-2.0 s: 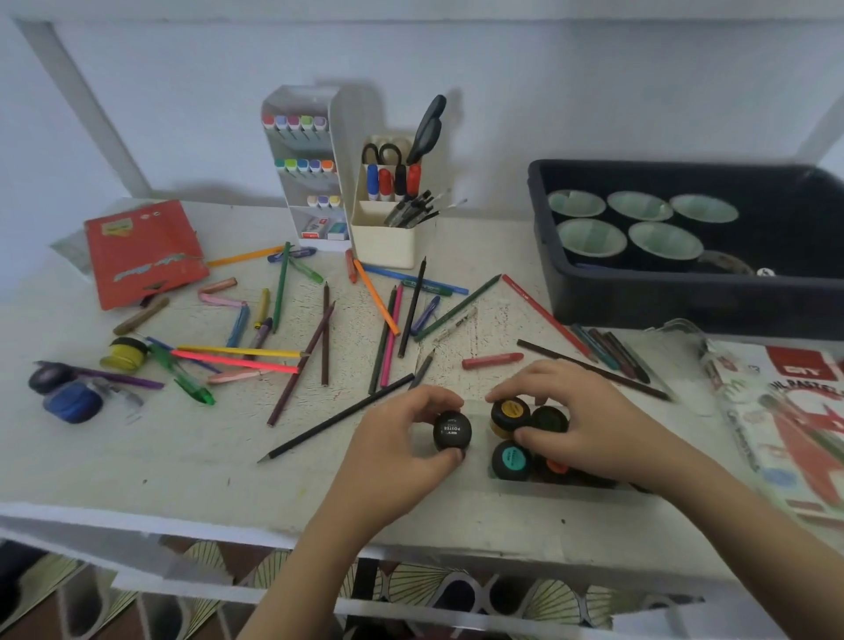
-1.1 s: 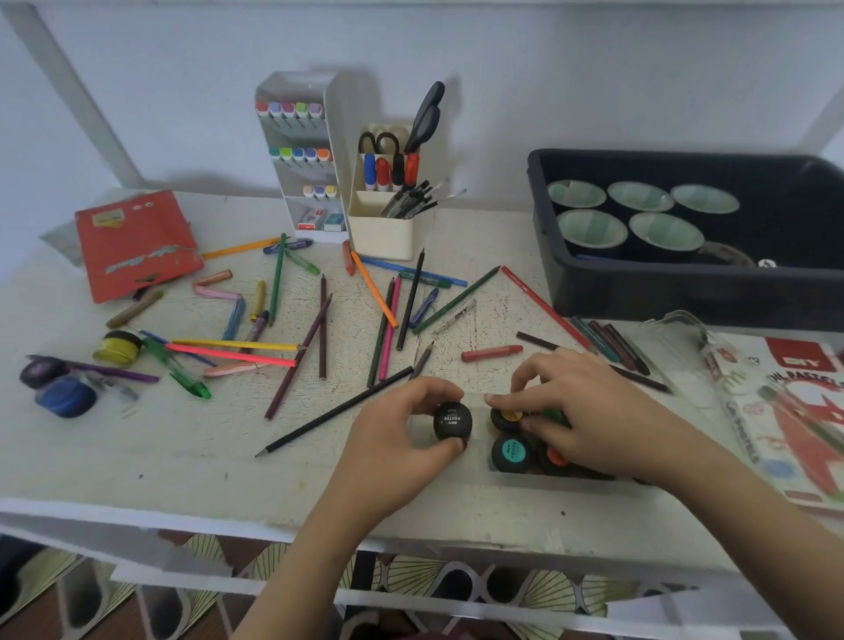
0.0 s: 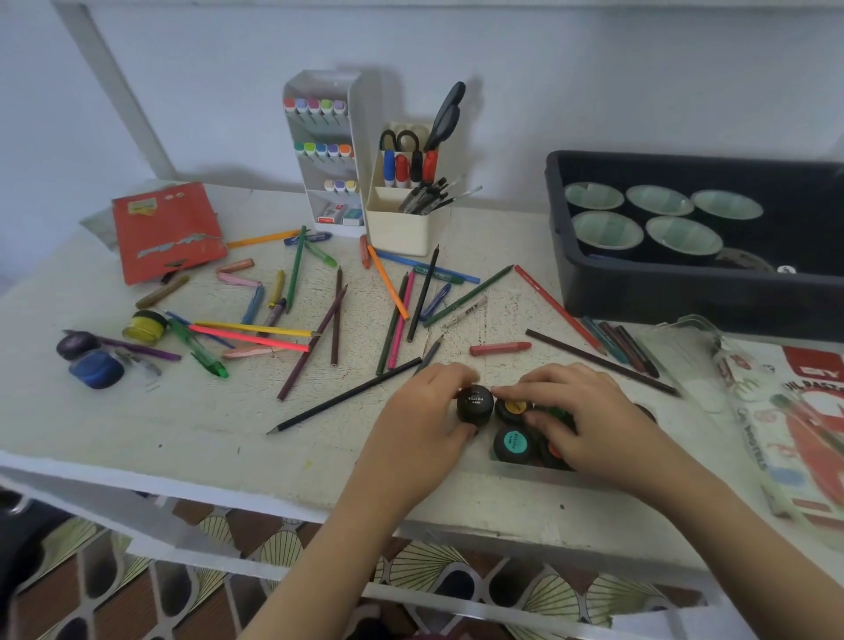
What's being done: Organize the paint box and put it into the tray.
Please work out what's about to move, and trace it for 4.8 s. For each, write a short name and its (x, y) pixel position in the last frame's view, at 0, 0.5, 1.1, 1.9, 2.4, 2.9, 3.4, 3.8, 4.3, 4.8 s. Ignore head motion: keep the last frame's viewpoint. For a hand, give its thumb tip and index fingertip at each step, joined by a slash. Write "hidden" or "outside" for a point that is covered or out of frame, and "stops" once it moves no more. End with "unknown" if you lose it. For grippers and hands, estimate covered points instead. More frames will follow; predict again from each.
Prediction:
blue paint jar: (96, 368) (96, 368) (96, 368) (96, 368) (96, 368) (96, 368) (96, 368) (90, 372) (97, 331) (248, 322)
yellow paint jar: (146, 327) (146, 327) (146, 327) (146, 327) (146, 327) (146, 327) (146, 327) (146, 327) (149, 325) (318, 326)
left hand: (472, 420)/(479, 389) (474, 417)/(481, 394) (492, 414)/(476, 385) (490, 407)/(482, 377) (458, 407)/(473, 369) (442, 381)/(443, 334) (160, 324)/(160, 298) (57, 359)/(100, 339) (94, 334)/(94, 302) (257, 337)/(251, 296)
right hand: (520, 408)/(486, 381) (524, 412)/(489, 385) (521, 413)/(492, 386) (522, 413)/(494, 387) (522, 412)/(495, 387) (508, 400)/(483, 368) (288, 353)/(277, 322) (148, 321)/(123, 285) (127, 332)/(139, 315) (299, 334)/(293, 297)

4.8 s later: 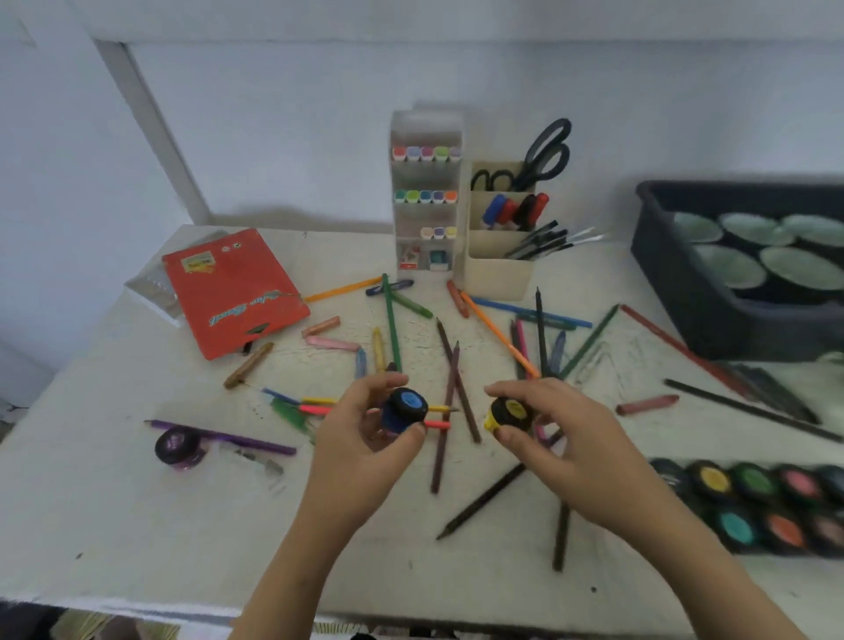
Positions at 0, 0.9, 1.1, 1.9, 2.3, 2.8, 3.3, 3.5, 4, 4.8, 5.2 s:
blue paint jar: (404, 409) (644, 502) (644, 504) (648, 519) (643, 527) stops
yellow paint jar: (508, 416) (701, 525) (696, 528) stops
purple paint jar: (179, 447) (179, 447) (179, 447) (179, 447) (179, 447) (179, 447) (179, 442) (186, 431) (543, 450) (645, 477) (647, 484)
left hand: (422, 428)/(415, 383) (683, 540)/(672, 477) (688, 542)/(669, 478) (685, 557)/(687, 505) (659, 523)/(668, 504) (416, 420)/(434, 403) (198, 455)/(194, 415) (210, 442)/(193, 401) (562, 479)/(552, 423) (657, 494)/(658, 435) (652, 485)/(661, 446)
right hand: (491, 428)/(478, 385) (720, 555)/(677, 510) (721, 557)/(666, 517) (716, 550)/(691, 514) (716, 550)/(695, 528) (625, 497)/(610, 489) (486, 466)/(474, 454) (488, 466)/(477, 457) (630, 498)/(628, 455) (783, 591)/(705, 455) (785, 589)/(708, 454)

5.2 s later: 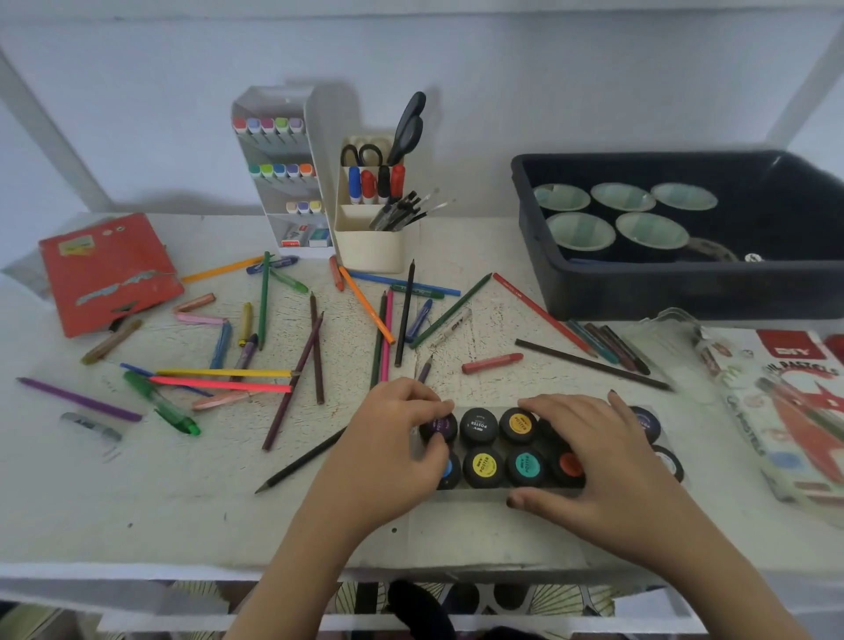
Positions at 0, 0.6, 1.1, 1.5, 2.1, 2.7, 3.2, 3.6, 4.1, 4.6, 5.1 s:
clear plastic paint box lid: (738, 393) (738, 393) (738, 393) (713, 387) (549, 324) (535, 432) (538, 439) (540, 440) (543, 441) (542, 441) (557, 444)
left hand: (446, 428)/(464, 392) (440, 424)/(465, 401) (563, 377)/(578, 363) (565, 360)/(590, 287) (453, 339)/(454, 342) (453, 420)/(419, 436) (438, 416)/(436, 443) (439, 418)/(412, 444) (438, 416)/(404, 452) (437, 411)/(418, 447) (479, 489)/(438, 385)
right hand: (508, 505)/(505, 398) (518, 500)/(510, 395) (693, 425)/(703, 397) (722, 415)/(741, 407) (689, 339)/(689, 289) (644, 410)/(637, 406) (662, 428)/(643, 392) (671, 418)/(662, 416) (659, 427)/(662, 460) (657, 428)/(655, 456) (620, 503)/(628, 372)

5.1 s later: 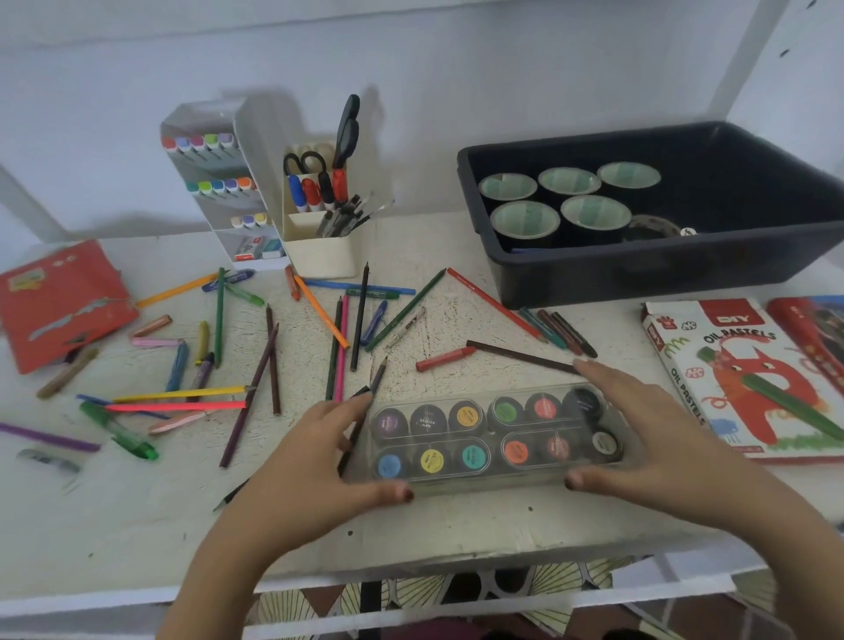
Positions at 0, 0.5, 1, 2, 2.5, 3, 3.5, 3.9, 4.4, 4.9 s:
black paint jar: (427, 421) (424, 413) (592, 339) outside outside outside hidden hidden hidden hidden
ochre paint jar: (466, 417) (463, 411) (637, 357) outside outside outside hidden hidden hidden hidden
blue paint jar: (388, 466) (385, 457) (528, 354) outside outside outside hidden hidden hidden hidden
yellow paint jar: (431, 461) (426, 453) (576, 371) outside outside outside hidden hidden hidden hidden
purple paint jar: (389, 425) (388, 416) (551, 323) outside outside outside hidden hidden hidden hidden
clear paint box base with jars: (493, 449) (478, 445) (634, 393) outside outside outside hidden hidden hidden hidden
clear plastic paint box lid: (492, 434) (477, 430) (641, 377) outside outside outside hidden hidden hidden hidden
red colored pencil box: (61, 303) (61, 303) (61, 303) (61, 303) (61, 303) (61, 303) (61, 303) (61, 303) (79, 300) (25, 189)
left hand: (418, 485)/(383, 386) (398, 491)/(413, 390) (530, 394)/(527, 328) outside/(801, 271) outside/(790, 267) (679, 322)/(694, 297) (362, 343)/(378, 324) (140, 385)/(154, 363) (23, 323)/(16, 339) outside
right hand: (549, 485)/(558, 357) (511, 483)/(491, 378) (674, 465)/(680, 377) outside outside (840, 351)/outside (452, 393)/(446, 351) (244, 408)/(256, 376) (180, 397)/(185, 366) (147, 349)/(145, 319)

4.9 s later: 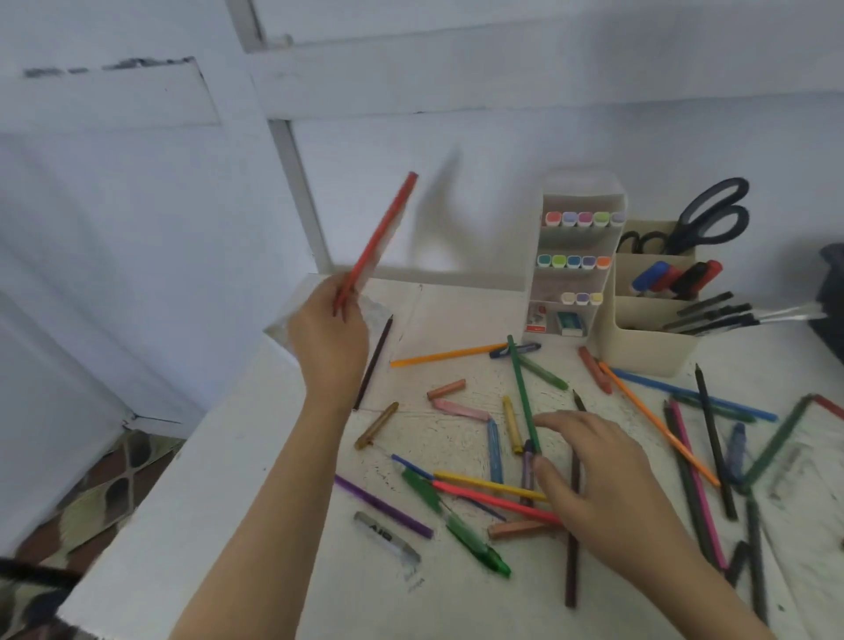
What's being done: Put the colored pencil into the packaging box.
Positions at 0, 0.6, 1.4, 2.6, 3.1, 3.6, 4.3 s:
red colored pencil box: (377, 240) (431, 331) stops
white plastic insert tray: (310, 323) (319, 322) (574, 387) outside stops
thin blue paintbrush: (429, 476) (429, 476) (429, 476) (429, 476) (429, 476) (399, 456) (499, 387)
left hand: (343, 294)/(356, 274) (352, 341)/(351, 325) (525, 438)/(534, 437) outside/(789, 587) (391, 495)/(414, 469) (359, 466)/(383, 442) (488, 344)/(498, 323)
right hand: (528, 447)/(518, 407) (503, 452)/(495, 420) (742, 383)/(686, 378) outside (477, 466)/(471, 459) (405, 447)/(413, 446) (482, 357)/(482, 339)

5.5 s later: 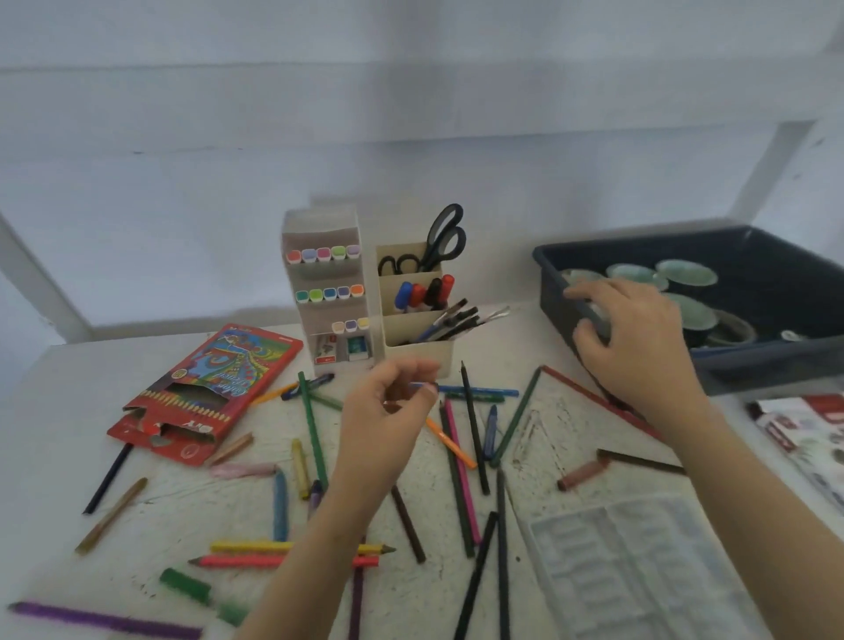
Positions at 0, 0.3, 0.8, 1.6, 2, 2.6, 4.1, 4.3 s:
blue mesh pencil pouch: hidden (678, 355) (715, 336) (360, 439) (269, 499) (253, 490) (265, 479) (229, 483)
green pen: (208, 598) (208, 598) (208, 598) (208, 598) (208, 598) (208, 598) (202, 619) (224, 510)
left hand: (431, 385)/(441, 362) (607, 341)/(627, 328) (674, 312)/(682, 312) (226, 393)/(256, 379) (154, 465)/(186, 454) (395, 441)/(394, 435) (171, 443)/(180, 462) (154, 441)/(162, 461)
right hand: (579, 319)/(566, 294) (729, 340)/(699, 335) (758, 331)/(736, 320) (446, 403)/(438, 396) (368, 465)/(359, 443) (385, 465)/(371, 456) (212, 630)/(245, 609) (231, 507)/(263, 510)

